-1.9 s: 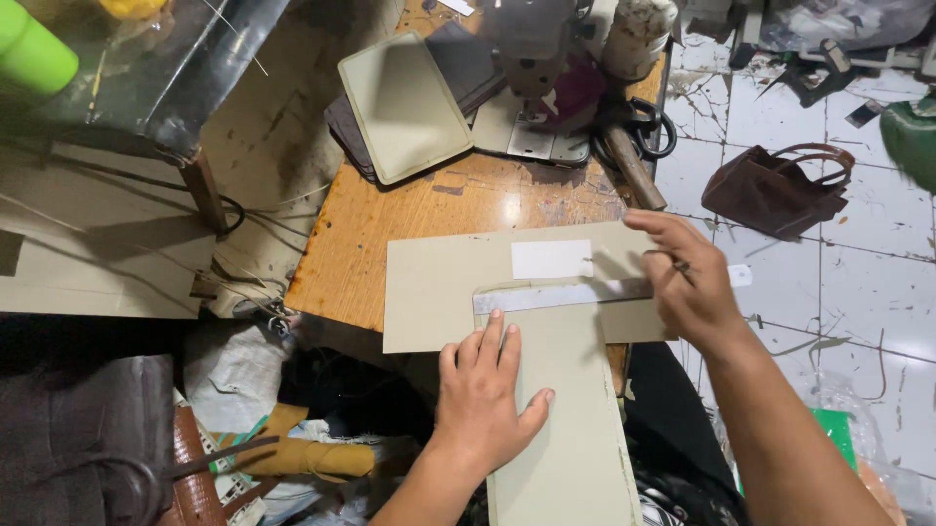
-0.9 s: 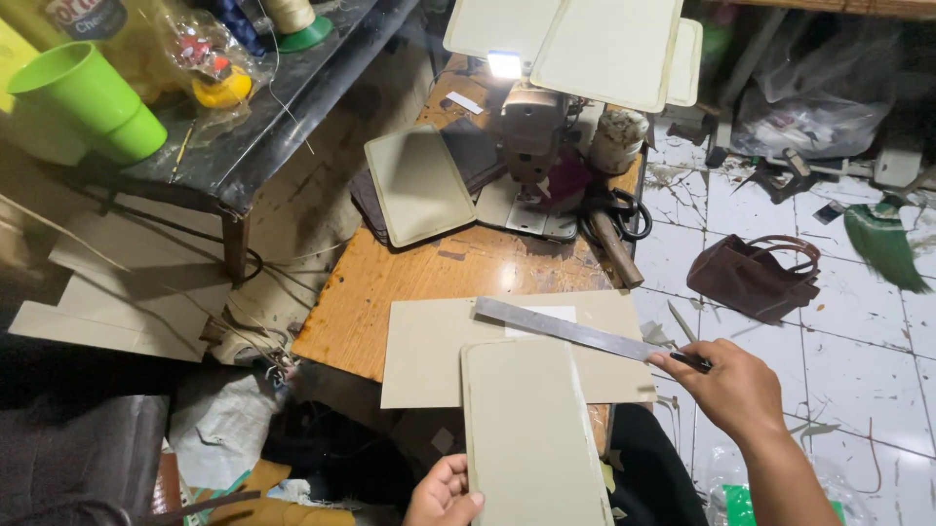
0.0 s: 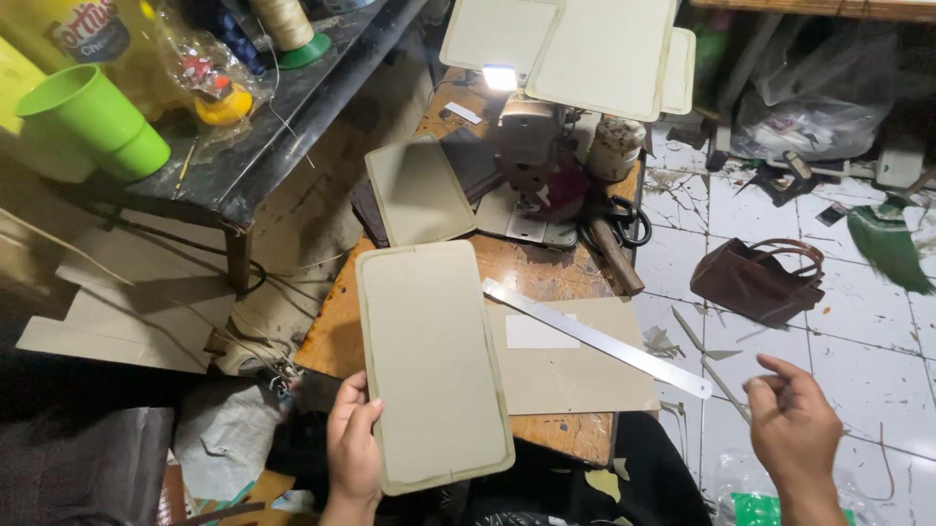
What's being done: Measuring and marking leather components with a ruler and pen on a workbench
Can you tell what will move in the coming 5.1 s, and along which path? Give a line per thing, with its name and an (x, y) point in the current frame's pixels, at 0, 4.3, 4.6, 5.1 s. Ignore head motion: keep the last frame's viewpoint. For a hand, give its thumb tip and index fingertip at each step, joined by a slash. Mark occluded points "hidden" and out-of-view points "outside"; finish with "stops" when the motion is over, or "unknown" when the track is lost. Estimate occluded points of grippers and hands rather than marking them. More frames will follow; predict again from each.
steel ruler: (597, 339) (590, 333) (599, 341) (641, 311)
black pen: hidden (641, 390) (660, 378) (738, 357)
beige rounded leather panel: (433, 365) (437, 191) stops
beige rounded leather panel: (601, 53) (490, 386) (496, 395) (527, 440)
left hand: (377, 403)/(379, 372) (463, 478)/(482, 466) (464, 498)/(469, 467) (488, 514)/(498, 480)
right hand: (758, 384)/(760, 361) (642, 379)/(647, 348) (669, 386)/(659, 364) (713, 350)/(719, 351)

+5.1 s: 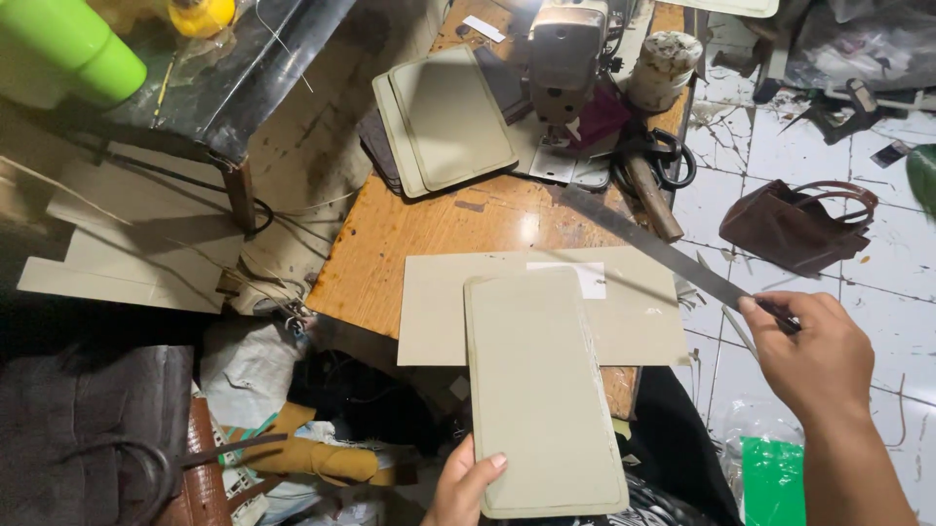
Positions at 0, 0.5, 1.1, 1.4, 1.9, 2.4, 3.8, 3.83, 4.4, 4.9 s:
steel ruler: (673, 260) (605, 308) (595, 309) stops
black pen: (778, 313) (696, 293) (673, 283) (666, 281) stops
beige rounded leather panel: (543, 392) (547, 416) (544, 415) stops
left hand: (500, 458)/(510, 425) (503, 470)/(471, 409) (552, 414)/(512, 342) stops
right hand: (751, 305)/(757, 305) (652, 297)/(698, 317) (634, 296)/(690, 304) (628, 296)/(682, 306) (626, 294)/(674, 296) (628, 295)/(681, 305) stops

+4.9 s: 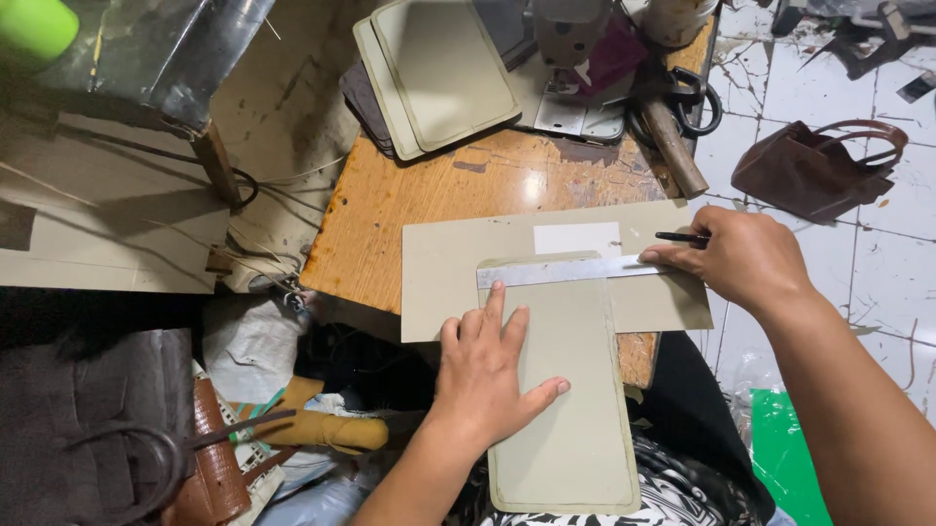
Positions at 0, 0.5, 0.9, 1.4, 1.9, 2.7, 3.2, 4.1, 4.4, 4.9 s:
black pen: (683, 237) (684, 237) (686, 237) (687, 238) (688, 237) (617, 251) (597, 259) stops
left hand: (565, 385)/(520, 311) (566, 384)/(521, 310) (565, 382)/(520, 310) (565, 382)/(520, 310) (580, 383)/(517, 282) stops
right hand: (645, 254)/(705, 259) (645, 253)/(702, 256) (645, 254)/(698, 254) (645, 252)/(700, 256) (648, 252)/(700, 259) (563, 250)/(561, 247) (552, 264)/(555, 260) stops

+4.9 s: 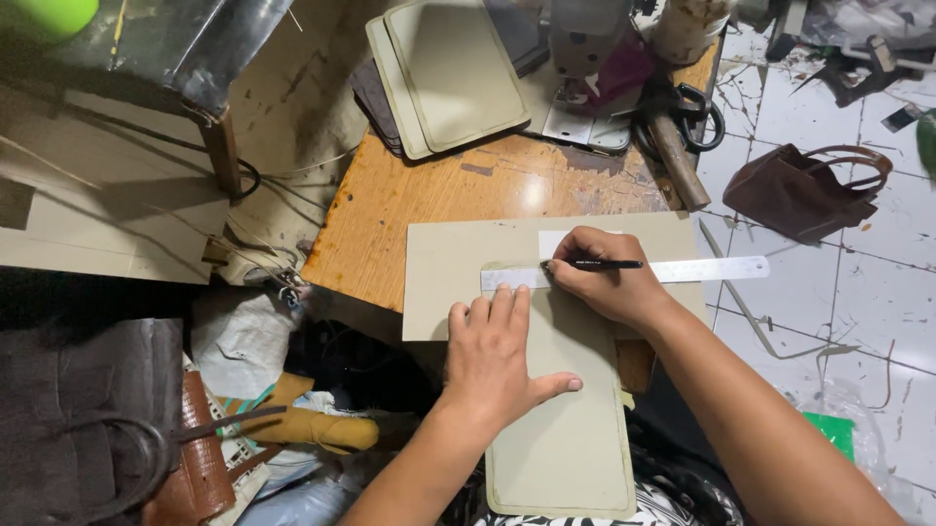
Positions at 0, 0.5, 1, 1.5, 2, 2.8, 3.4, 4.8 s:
steel ruler: (626, 273) (629, 273) (621, 273) (628, 258) (664, 230) (671, 262) (643, 288) (619, 293)
black pen: (595, 264) (660, 255) (697, 278) (726, 283) (781, 291) (785, 317) (750, 309) (718, 286)
beige rounded leather panel: (554, 389) (557, 388) (560, 390) (553, 386) (489, 347) (539, 369) (535, 371) (553, 406)
left hand: (581, 388)/(522, 289) (584, 386)/(523, 290) (547, 373)/(521, 325) (496, 395)/(493, 374) (402, 367)/(418, 342) (592, 383)/(572, 364) (459, 412)/(507, 393) (544, 408)/(536, 348)
right hand: (553, 267)/(558, 261) (635, 243)/(613, 218) (682, 279)/(703, 265) (690, 275)/(711, 290) (737, 277)/(743, 301) (745, 305)/(748, 326) (719, 306)/(747, 313) (676, 291)/(712, 304)

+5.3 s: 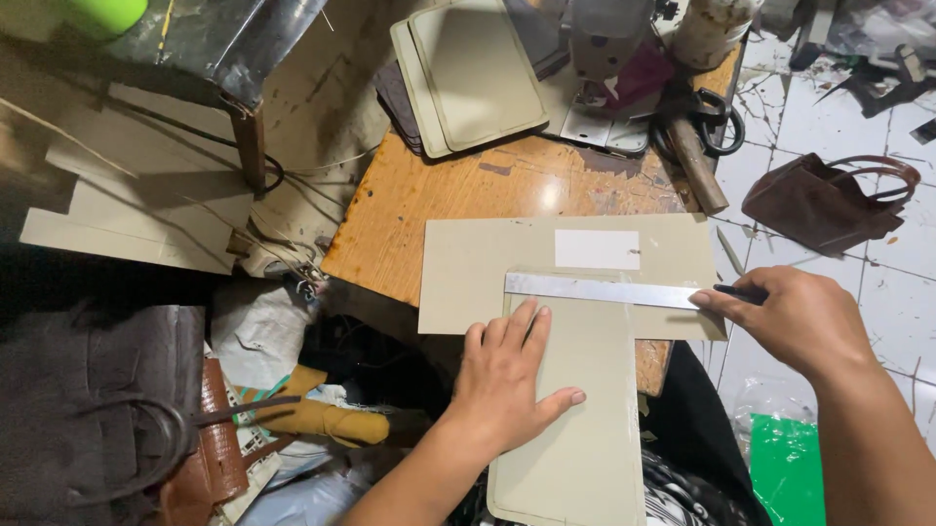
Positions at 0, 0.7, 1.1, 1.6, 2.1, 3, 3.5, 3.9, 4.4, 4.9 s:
steel ruler: (632, 294) (634, 295) (640, 293) (638, 293) (639, 293) (641, 293) (654, 292) stops
black pen: (740, 292) (743, 292) (739, 291) (738, 292) (739, 290) (739, 290) (835, 277) (648, 278) (634, 284) (632, 283)
left hand: (581, 395)/(543, 312) (583, 395)/(544, 309) (583, 393)/(544, 307) (584, 394)/(547, 308) (583, 393)/(546, 309) (601, 391)/(552, 295) stops
right hand: (697, 295)/(736, 318) (699, 296)/(745, 316) (697, 295)/(737, 309) (698, 296)/(726, 305) (698, 293)/(729, 305) (697, 294)/(727, 304) (848, 236)/(769, 241) (600, 274)/(593, 274) (591, 282)/(591, 283) (589, 281)/(589, 281)

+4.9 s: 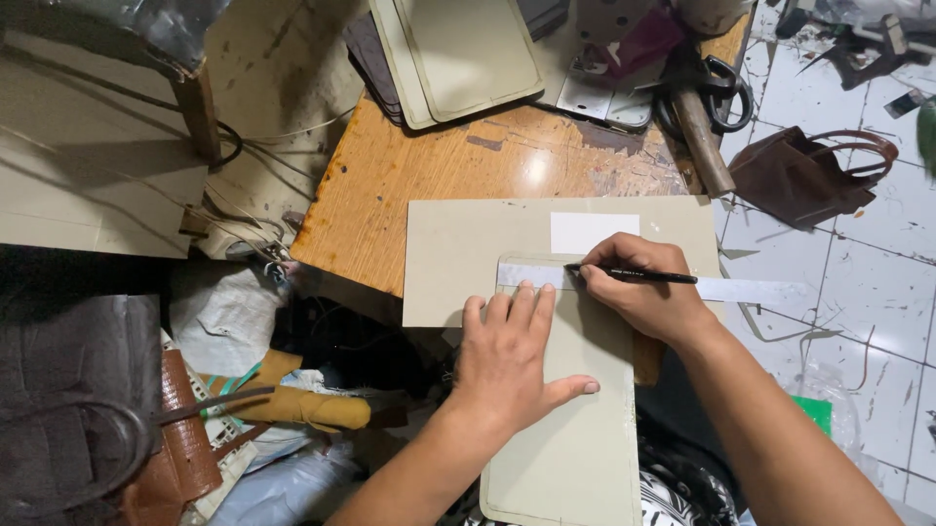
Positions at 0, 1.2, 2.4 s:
black pen: (633, 273) (629, 270) (723, 294)
left hand: (598, 390)/(547, 286) (598, 387)/(547, 287) (576, 373)/(543, 310)
right hand: (588, 270)/(587, 270) (586, 264)/(584, 265) (701, 291)/(724, 264)

